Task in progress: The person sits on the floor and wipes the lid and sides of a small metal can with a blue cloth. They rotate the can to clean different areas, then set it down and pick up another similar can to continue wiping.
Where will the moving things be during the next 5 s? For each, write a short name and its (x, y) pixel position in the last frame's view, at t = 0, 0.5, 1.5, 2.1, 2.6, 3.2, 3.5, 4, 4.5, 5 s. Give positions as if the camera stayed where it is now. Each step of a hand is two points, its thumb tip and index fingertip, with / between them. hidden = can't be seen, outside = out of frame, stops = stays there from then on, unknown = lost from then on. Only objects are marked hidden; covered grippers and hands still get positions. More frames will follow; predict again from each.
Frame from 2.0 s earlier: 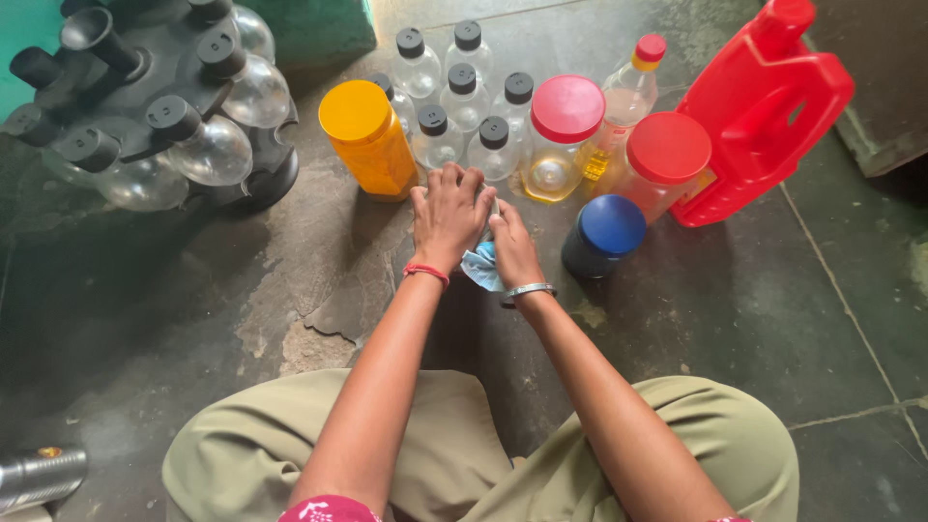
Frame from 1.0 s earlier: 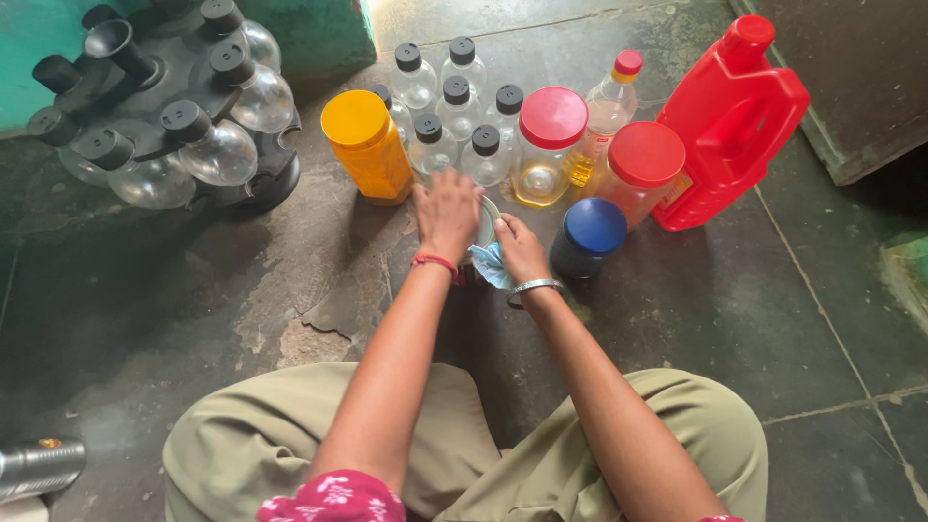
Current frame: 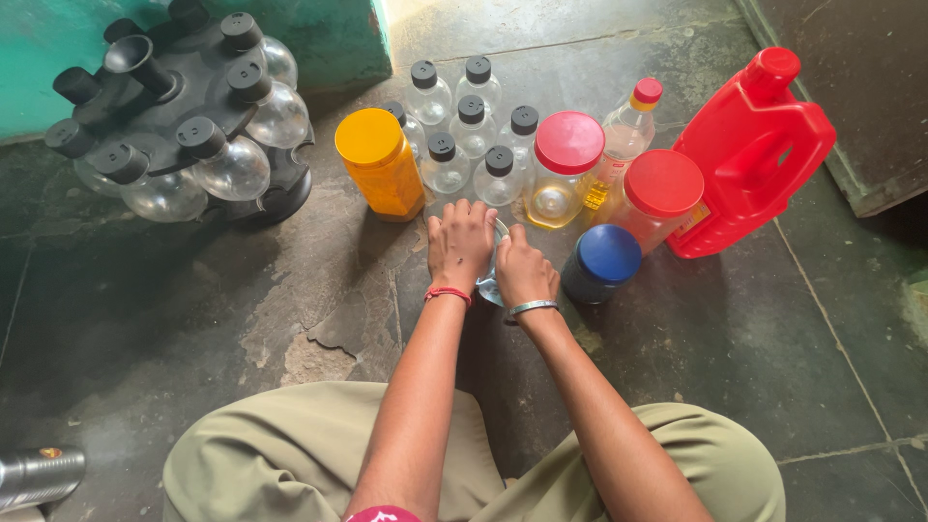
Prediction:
blue cloth: (490, 289) (490, 288) (479, 258) (478, 249) (485, 255) (485, 217) (484, 241) (485, 252) (472, 236) (477, 232)
left hand: (495, 212)/(482, 216) (495, 212)/(481, 216) (493, 271)/(459, 226) (478, 265)/(456, 226) (492, 283)/(449, 228) (494, 277)/(444, 210) (477, 266)/(447, 204) (488, 274)/(443, 217) (478, 264)/(442, 221) (476, 263)/(443, 218)
right hand: (506, 238)/(512, 236) (504, 239)/(511, 237) (471, 265)/(482, 221) (476, 266)/(475, 225) (472, 269)/(482, 253) (474, 254)/(470, 227) (470, 280)/(465, 253) (471, 296)/(471, 265) (442, 284)/(453, 241) (441, 278)/(457, 235)

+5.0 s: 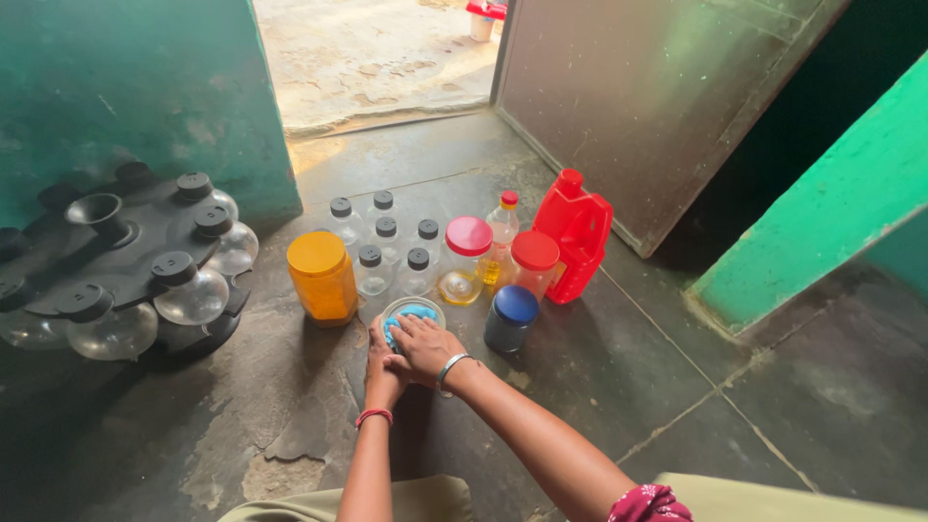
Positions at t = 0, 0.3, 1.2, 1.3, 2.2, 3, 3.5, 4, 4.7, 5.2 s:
blue cloth: (410, 318) (412, 317) (422, 303) (424, 302) (389, 303) (433, 308) (431, 296) (414, 296) (427, 298) (424, 291)
left hand: (413, 344)/(378, 313) (414, 336)/(380, 305) (426, 339)/(378, 307) (426, 338)/(378, 305) (420, 336)/(392, 313) (424, 336)/(381, 306) (432, 343)/(379, 311) (422, 341)/(380, 315) (433, 346)/(382, 316) (433, 345)/(380, 314)
right hand: (388, 361)/(393, 325) (388, 358)/(397, 324) (419, 324)/(415, 317) (418, 323)/(415, 315) (387, 330)/(390, 297) (411, 330)/(428, 305) (409, 319)/(428, 289) (395, 318)/(413, 286) (405, 322)/(425, 288) (399, 317)/(420, 283)

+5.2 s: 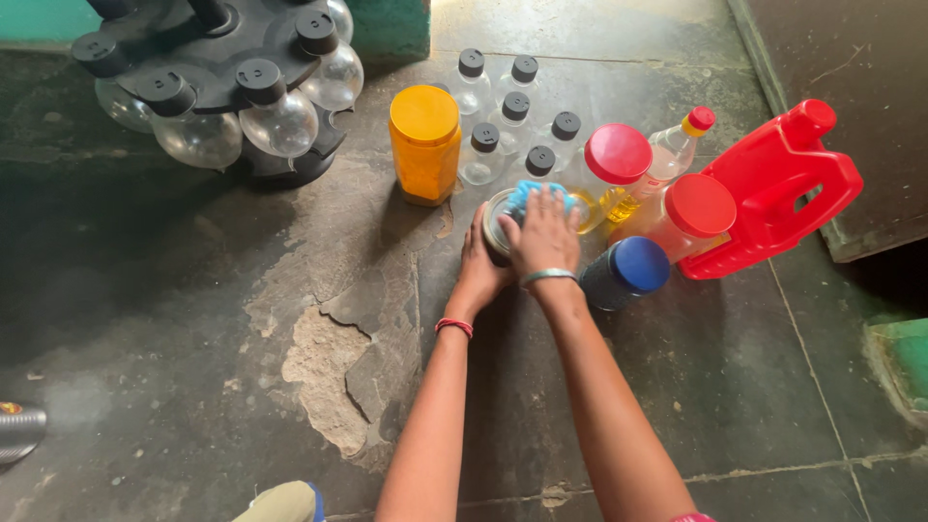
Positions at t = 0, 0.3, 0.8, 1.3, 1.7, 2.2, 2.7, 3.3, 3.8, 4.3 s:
blue cloth: (539, 197) (511, 227) (534, 203) (539, 207) (520, 208) (535, 208) (537, 211) (526, 233) (518, 235) (517, 238)
small metal can: (515, 225) (524, 224) (533, 229) (533, 229) (540, 224) (533, 221) (530, 223) (535, 221) (527, 219) (527, 221)
left hand: (525, 261)/(481, 205) (510, 244)/(485, 204) (578, 220)/(592, 190) (551, 226)/(546, 191) (548, 234)/(535, 196) (569, 227)/(535, 190) (568, 230)/(531, 196) (560, 251)/(524, 217) (549, 262)/(519, 222) (546, 266)/(519, 223)
right hand: (501, 217)/(538, 186) (474, 256)/(511, 220) (491, 251)/(510, 200) (549, 234)/(572, 200) (527, 258)/(565, 197) (538, 255)/(567, 207) (551, 232)/(568, 207) (537, 250)/(568, 203) (539, 186)/(531, 180) (562, 182)/(534, 189)

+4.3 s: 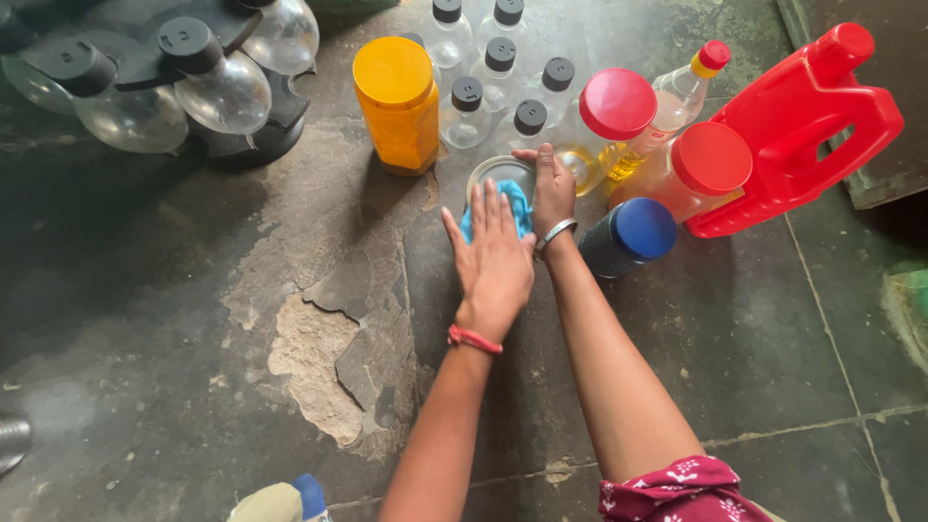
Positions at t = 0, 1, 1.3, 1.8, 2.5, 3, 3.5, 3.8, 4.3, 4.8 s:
blue cloth: (500, 209) (498, 209) (497, 195) (498, 193) (461, 187) (463, 190) (496, 157) (507, 200) (515, 191) (502, 199)
left hand: (533, 239)/(501, 193) (509, 237)/(493, 192) (509, 220)/(497, 177) (509, 221)/(496, 171) (430, 170)/(453, 163) (461, 183)/(470, 194) (480, 155)/(496, 154) (491, 202)/(506, 184) (509, 203)/(507, 188) (517, 217)/(523, 197)

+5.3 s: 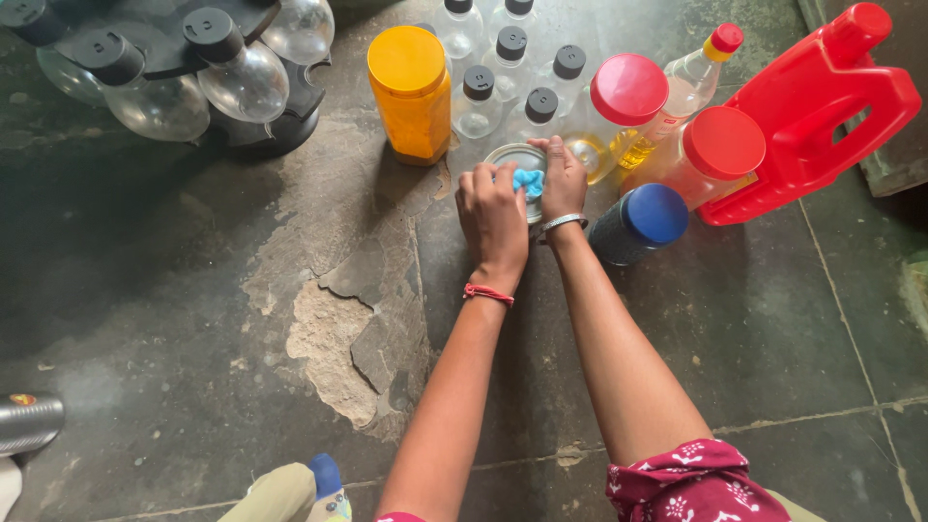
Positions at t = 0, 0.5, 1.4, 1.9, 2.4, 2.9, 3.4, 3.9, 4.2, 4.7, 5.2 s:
blue cloth: (528, 183) (526, 184) (533, 174) (525, 177) (525, 191) (523, 205) (524, 206) (523, 204) (512, 167) stops
left hand: (525, 188)/(513, 160) (522, 178)/(526, 164) (537, 196)/(532, 177) (524, 190)/(515, 177) (525, 199)/(513, 191) (518, 209)/(507, 201) (518, 210)/(509, 205) (519, 209)/(509, 203) (507, 169)/(498, 166) (507, 177)/(494, 169) (507, 182)/(496, 173)

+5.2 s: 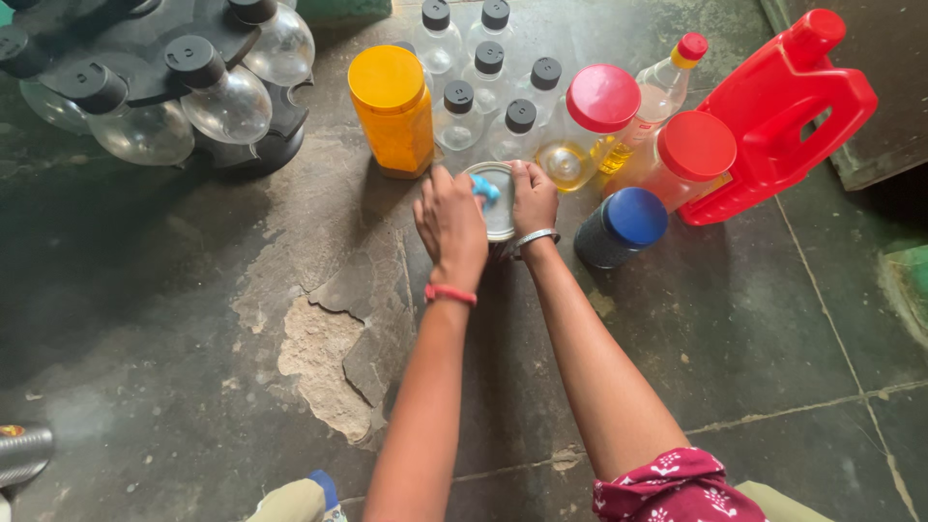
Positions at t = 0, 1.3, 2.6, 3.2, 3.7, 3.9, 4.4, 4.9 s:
blue cloth: (484, 187) (500, 161) (482, 199) (474, 197) (461, 200) (484, 174) (459, 193) (459, 212)
left hand: (482, 197)/(472, 189) (479, 175)/(488, 178) (499, 232)/(465, 158) (497, 230)/(458, 161) (495, 228)/(449, 165) (508, 233)/(445, 165) (501, 230)/(445, 164) (495, 227)/(446, 158)
right hand: (517, 159)/(505, 162) (503, 159)/(509, 136) (492, 214)/(484, 201) (483, 198)/(474, 186) (467, 201)/(459, 193) (494, 171)/(484, 165) (468, 191)/(456, 184) (466, 209)/(456, 203)

